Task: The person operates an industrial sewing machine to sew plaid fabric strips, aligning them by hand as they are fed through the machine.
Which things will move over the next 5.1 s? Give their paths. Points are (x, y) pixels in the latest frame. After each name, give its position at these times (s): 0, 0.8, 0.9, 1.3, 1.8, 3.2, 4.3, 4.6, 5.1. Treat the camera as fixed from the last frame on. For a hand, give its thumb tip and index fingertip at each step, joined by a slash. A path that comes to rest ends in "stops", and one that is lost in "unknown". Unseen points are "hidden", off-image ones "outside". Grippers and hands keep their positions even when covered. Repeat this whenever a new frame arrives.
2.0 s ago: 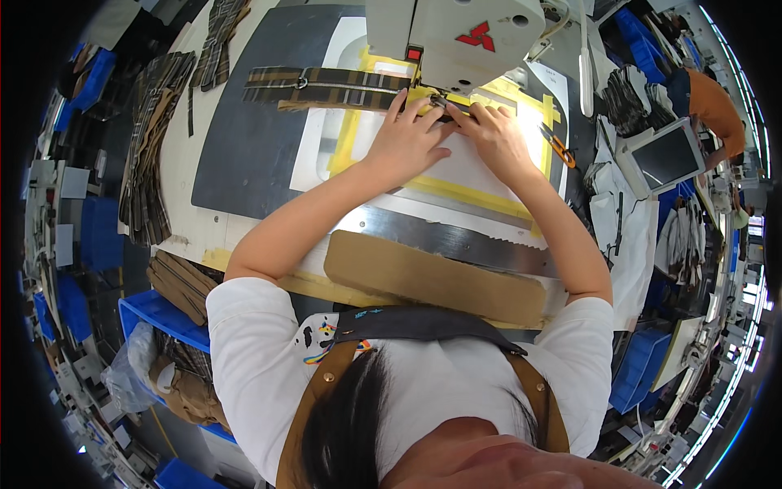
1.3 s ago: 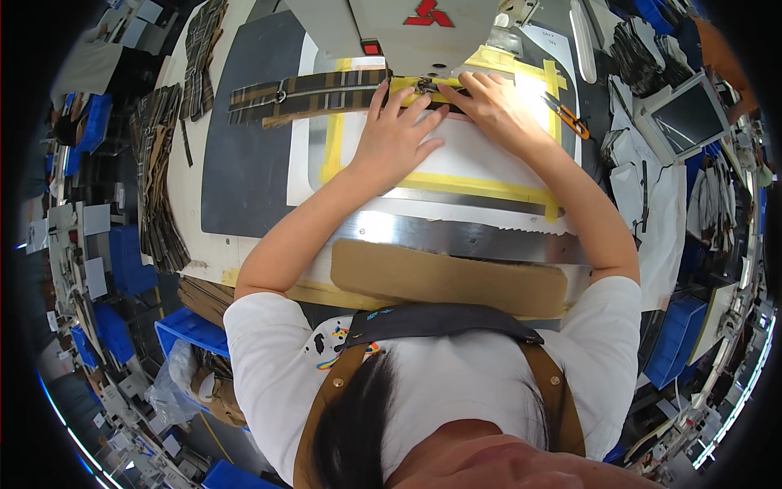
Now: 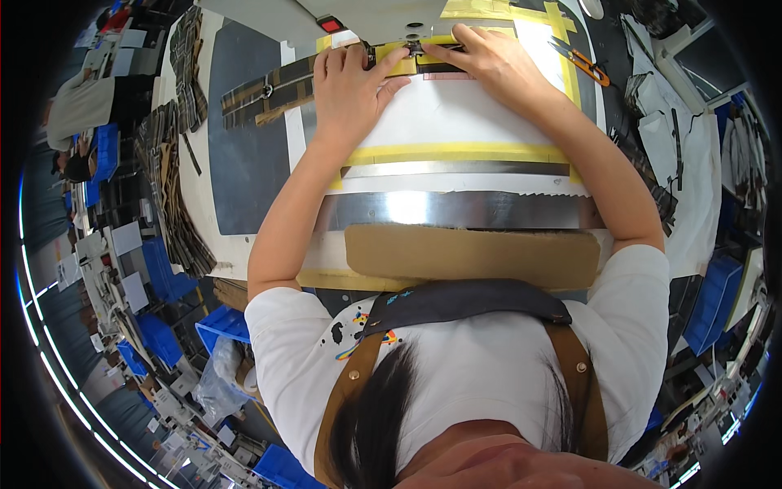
plaid fabric strip with zipper: (315, 77) (331, 71) (331, 70) (328, 72) (329, 72) (331, 72) (338, 71) stops
left hand: (405, 79)/(408, 49) (427, 103)/(418, 58) (426, 101)/(419, 58) (424, 104)/(415, 60) (434, 101)/(422, 54) (432, 92)/(428, 53) (431, 95)/(427, 54) stops
right hand: (460, 67)/(426, 43) (456, 71)/(429, 45) (453, 72)/(430, 48) (456, 70)/(431, 47) (463, 70)/(453, 52) (477, 65)/(467, 55) (540, 60)/(516, 49) (533, 61)/(508, 53) (509, 61)/(466, 34)

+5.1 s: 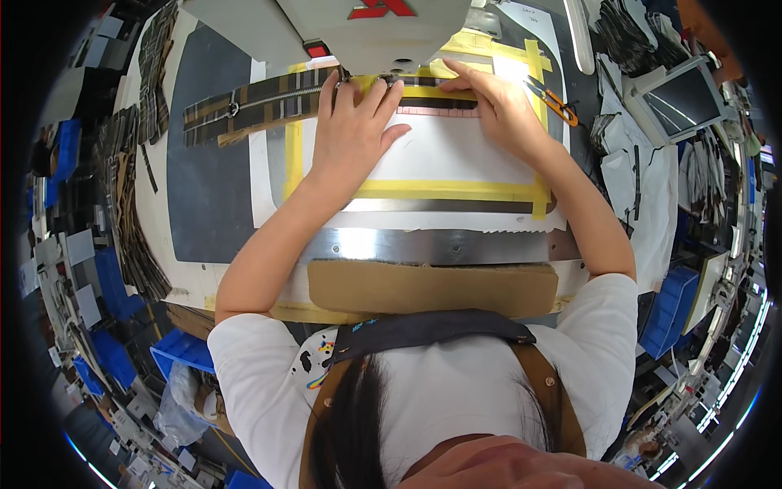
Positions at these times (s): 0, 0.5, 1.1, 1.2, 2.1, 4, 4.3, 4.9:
left hand: (403, 129)/(400, 86) (402, 128)/(397, 86) (399, 127)/(400, 84) (400, 127)/(401, 83) (401, 127)/(401, 84) (385, 122)/(388, 87) (392, 124)/(394, 81) (398, 123)/(396, 81)
right hand: (482, 96)/(444, 66) (506, 102)/(472, 87) (504, 119)/(473, 107) (502, 119)/(472, 105) (469, 114)/(450, 105) (439, 107)/(418, 84) (438, 106)/(418, 85) (430, 104)/(410, 82)

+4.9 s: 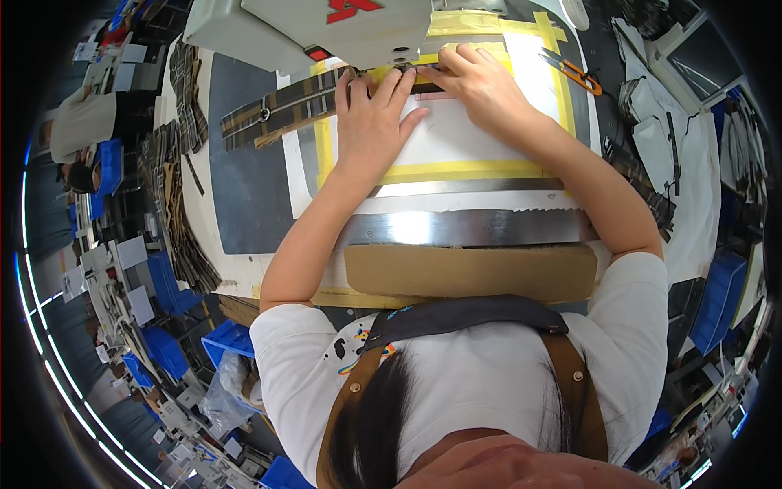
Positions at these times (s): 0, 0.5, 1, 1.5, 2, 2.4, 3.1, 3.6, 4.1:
left hand: (423, 111)/(414, 71) (378, 104)/(399, 74) (376, 108)/(403, 72) (379, 108)/(410, 73) (389, 105)/(418, 74) stops
right hand: (451, 89)/(428, 70) (448, 90)/(429, 71) (448, 91)/(430, 72) (447, 92)/(430, 72) (492, 74)/(460, 60) (510, 70)/(469, 30) (517, 97)/(480, 86) (483, 92)/(441, 74) (465, 90)/(428, 72)

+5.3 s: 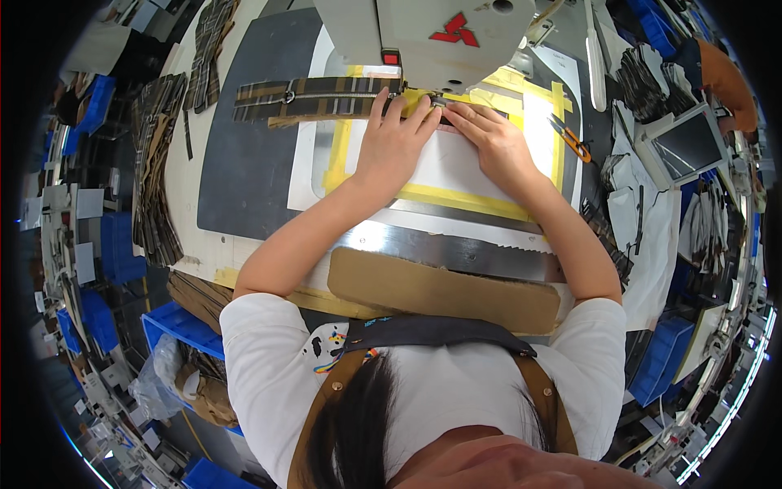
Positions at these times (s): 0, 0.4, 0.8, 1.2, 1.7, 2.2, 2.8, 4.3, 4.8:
left hand: (411, 136)/(436, 110) (411, 134)/(436, 110) (410, 134)/(436, 109) (410, 135)/(436, 109) (443, 152)/(439, 110) (441, 151)/(438, 110) unknown

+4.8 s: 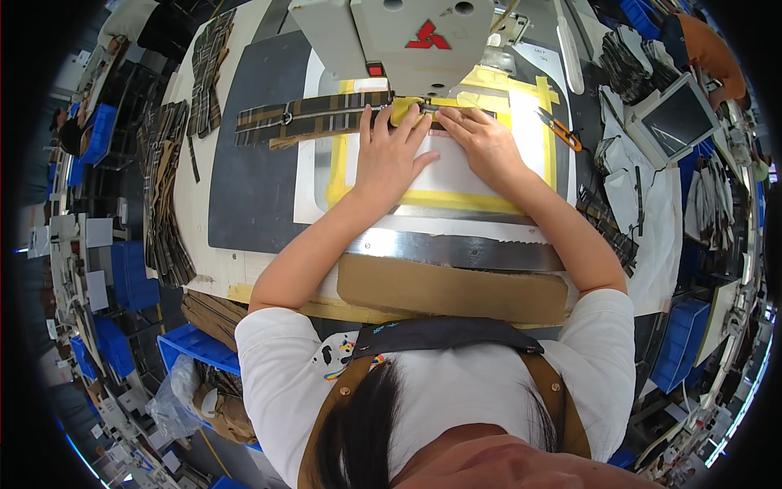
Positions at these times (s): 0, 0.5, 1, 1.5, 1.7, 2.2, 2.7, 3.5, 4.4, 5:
plaid fabric strip with zipper: (353, 112) (352, 112) (350, 113) (346, 114) (345, 110) (340, 112) (332, 115) (323, 113) (312, 114) (309, 115)
yellow-taped sewing template: (439, 153) (439, 153) (433, 152) (429, 153) (427, 151) (425, 151) (416, 151) (407, 151) (396, 151) (392, 149)
right hand: (463, 138)/(445, 117) (463, 139)/(441, 113) (467, 135)/(447, 116) (482, 132)/(466, 118) (485, 129)/(469, 117) (479, 131)/(459, 118) (470, 136)/(454, 119) (469, 127)/(454, 115) (462, 132)/(444, 117) (461, 135)/(441, 117)

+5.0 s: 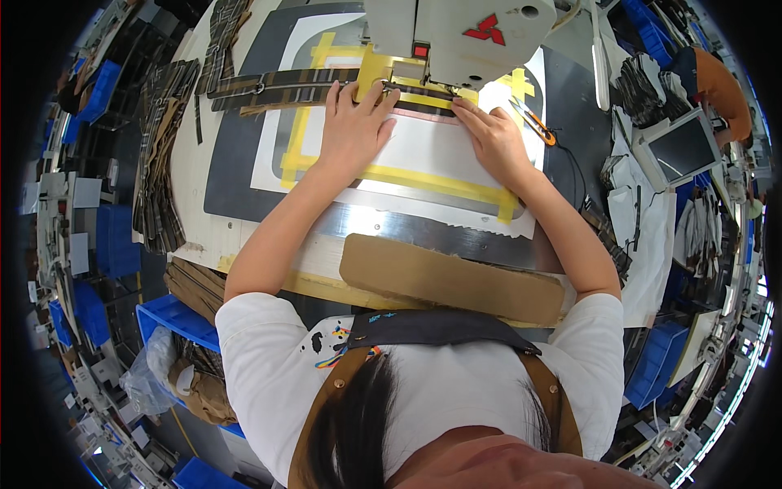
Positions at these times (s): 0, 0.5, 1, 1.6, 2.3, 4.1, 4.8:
plaid fabric strip with zipper: (324, 87) (321, 87) (349, 86) (371, 86) stops
yellow-taped sewing template: (404, 133) (402, 134) (430, 138) (455, 138) stops
right hand: (475, 129)/(458, 108) (472, 131)/(455, 107) (505, 136)/(486, 111) (527, 142)/(507, 125) (494, 129)/(471, 106) stops

